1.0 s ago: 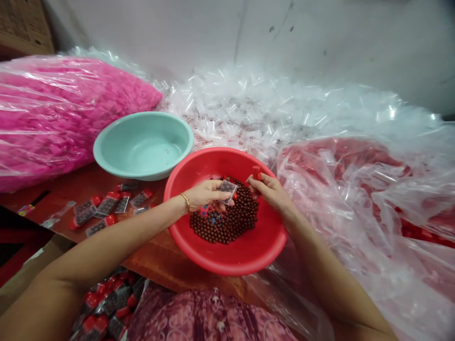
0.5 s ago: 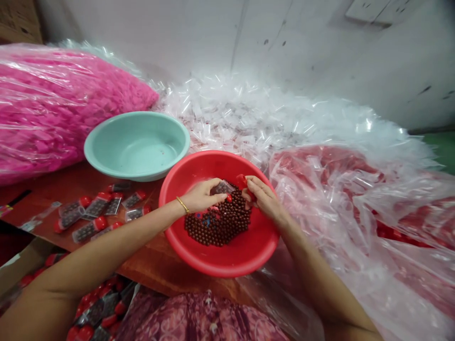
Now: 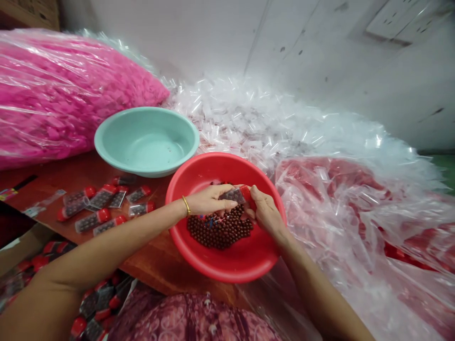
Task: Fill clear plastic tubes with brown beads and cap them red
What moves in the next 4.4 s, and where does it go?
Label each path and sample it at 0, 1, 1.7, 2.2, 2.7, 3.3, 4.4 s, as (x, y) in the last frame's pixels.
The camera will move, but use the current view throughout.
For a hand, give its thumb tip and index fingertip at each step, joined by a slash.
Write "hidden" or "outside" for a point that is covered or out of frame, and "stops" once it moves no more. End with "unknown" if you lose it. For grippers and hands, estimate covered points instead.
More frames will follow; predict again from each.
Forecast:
clear plastic tube: (232, 196) (233, 192) (234, 212) (119, 199) hidden hidden (123, 207)
red cap: (245, 193) (240, 189) (244, 211) (129, 193) hidden hidden (126, 196)
clear plastic tube: hidden hidden (217, 187) (217, 187) hidden hidden (240, 194)
red cap: hidden hidden hidden hidden (241, 188) (249, 179) (252, 180)
left hand: (236, 205)/(242, 198) (240, 204)/(237, 202) (238, 220)/(235, 216) (131, 195)/(127, 194) (211, 187)/(212, 188) (229, 208)/(225, 207) (242, 203)/(242, 199)

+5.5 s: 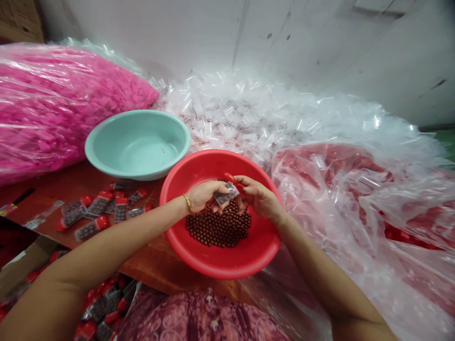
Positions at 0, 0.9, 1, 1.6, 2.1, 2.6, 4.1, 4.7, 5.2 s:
clear plastic tube: (226, 195) (230, 191) (229, 190) (228, 188) (227, 186) (229, 197) (137, 192) hidden hidden
red cap: (237, 185) (253, 171) (243, 178) (235, 178) (237, 180) (236, 191) (149, 181) hidden hidden
left hand: (228, 191)/(232, 198) (234, 197)/(234, 196) (234, 197)/(234, 195) (235, 196)/(233, 193) (238, 194)/(236, 193) (241, 204)/(236, 205) (152, 188)/(149, 174) (205, 146)/(207, 143) (222, 152)/(218, 153)
right hand: (240, 189)/(229, 183) (240, 183)/(242, 169) (238, 183)/(238, 171) (235, 176)/(228, 186) (241, 185)/(226, 171) (238, 208)/(226, 181) (237, 170)/(237, 146) (238, 156)/(238, 141) (233, 153)/(234, 147)

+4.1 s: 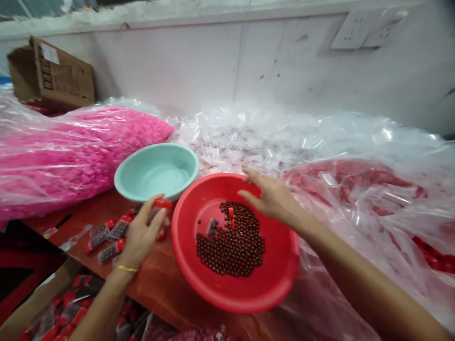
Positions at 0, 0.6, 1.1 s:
left hand: (167, 211)/(165, 198) (213, 171)/(215, 168) (231, 175)/(227, 176)
right hand: (243, 192)/(241, 170) (247, 177)/(245, 164) (242, 175)/(242, 169)

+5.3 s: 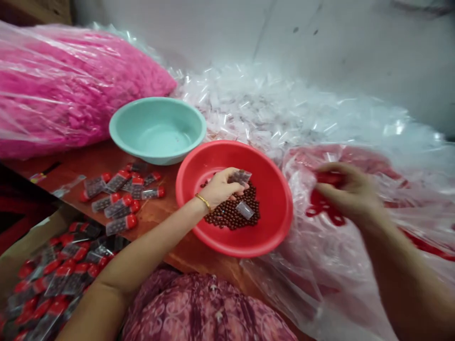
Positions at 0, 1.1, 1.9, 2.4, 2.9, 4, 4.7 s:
clear plastic tube: (240, 177) (236, 185) (227, 173) (232, 180) (232, 183) (235, 190) (233, 194)
bunch of red caps: (327, 197) (244, 202) (244, 202) (244, 202) hidden hidden hidden
left hand: (243, 188)/(247, 178) (237, 198)/(238, 192) (237, 183)/(235, 177) (252, 187)/(240, 180) (252, 196)/(240, 188) (237, 202)/(234, 200) (237, 204)/(232, 204)
right hand: (312, 182)/(305, 172) (243, 191)/(245, 188) (243, 183)/(235, 177) unknown

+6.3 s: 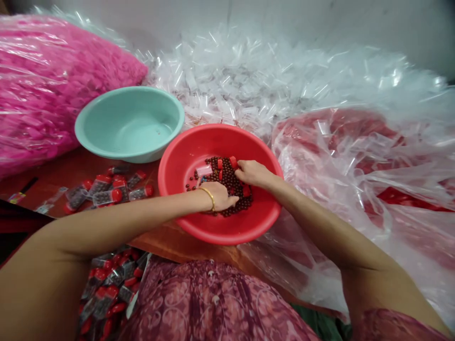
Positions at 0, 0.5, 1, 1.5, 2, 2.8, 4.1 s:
clear plastic tube: (216, 197) (207, 192) (199, 188) (216, 182) (239, 173) (232, 167) (231, 166)
red cap: (234, 163) (234, 152) (232, 151) (235, 149) (257, 135) (263, 160) (239, 159)
left hand: (238, 198)/(219, 200) (205, 184)/(207, 183) (201, 189)/(198, 191) (242, 201)/(243, 202) (239, 181)/(242, 173) (236, 168)/(237, 163) (237, 170)/(235, 163)
right hand: (238, 170)/(237, 170) (237, 162)/(233, 166) (236, 163)/(233, 167) (237, 162)/(233, 165) (248, 143)/(243, 141) (249, 158)/(250, 151) (242, 150)/(228, 151)

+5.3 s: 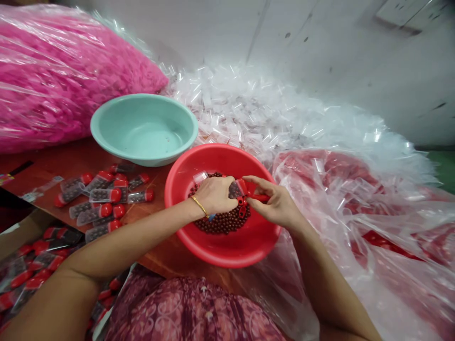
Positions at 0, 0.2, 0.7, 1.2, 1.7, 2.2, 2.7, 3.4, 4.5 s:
clear plastic tube: (235, 190) (235, 194) (235, 208) (119, 185) hidden hidden hidden hidden hidden
red cap: (242, 187) (244, 191) (242, 207) (131, 180) hidden hidden hidden hidden hidden
clear plastic tube: (200, 178) (200, 178) (200, 178) (200, 178) (205, 186) (210, 195) (218, 190) (233, 182) (235, 190)
red cap: hidden hidden hidden (240, 197) (240, 192) (238, 186) (265, 174) (251, 199) (268, 178)
left hand: (233, 198)/(231, 191) (232, 204)/(230, 197) (231, 211)/(231, 205) (130, 189)/(120, 186) (203, 184)/(200, 180) (211, 191)/(210, 193) (237, 221)/(240, 221) (238, 187)/(239, 182) (242, 193)/(243, 192)
right hand: (246, 202)/(240, 181) (252, 184)/(240, 177) (241, 182)/(227, 173) (244, 207)/(239, 208) (245, 202)/(243, 201) (240, 192)/(240, 190) (254, 178)/(254, 179) (238, 200)/(241, 196) (269, 163)/(257, 171)

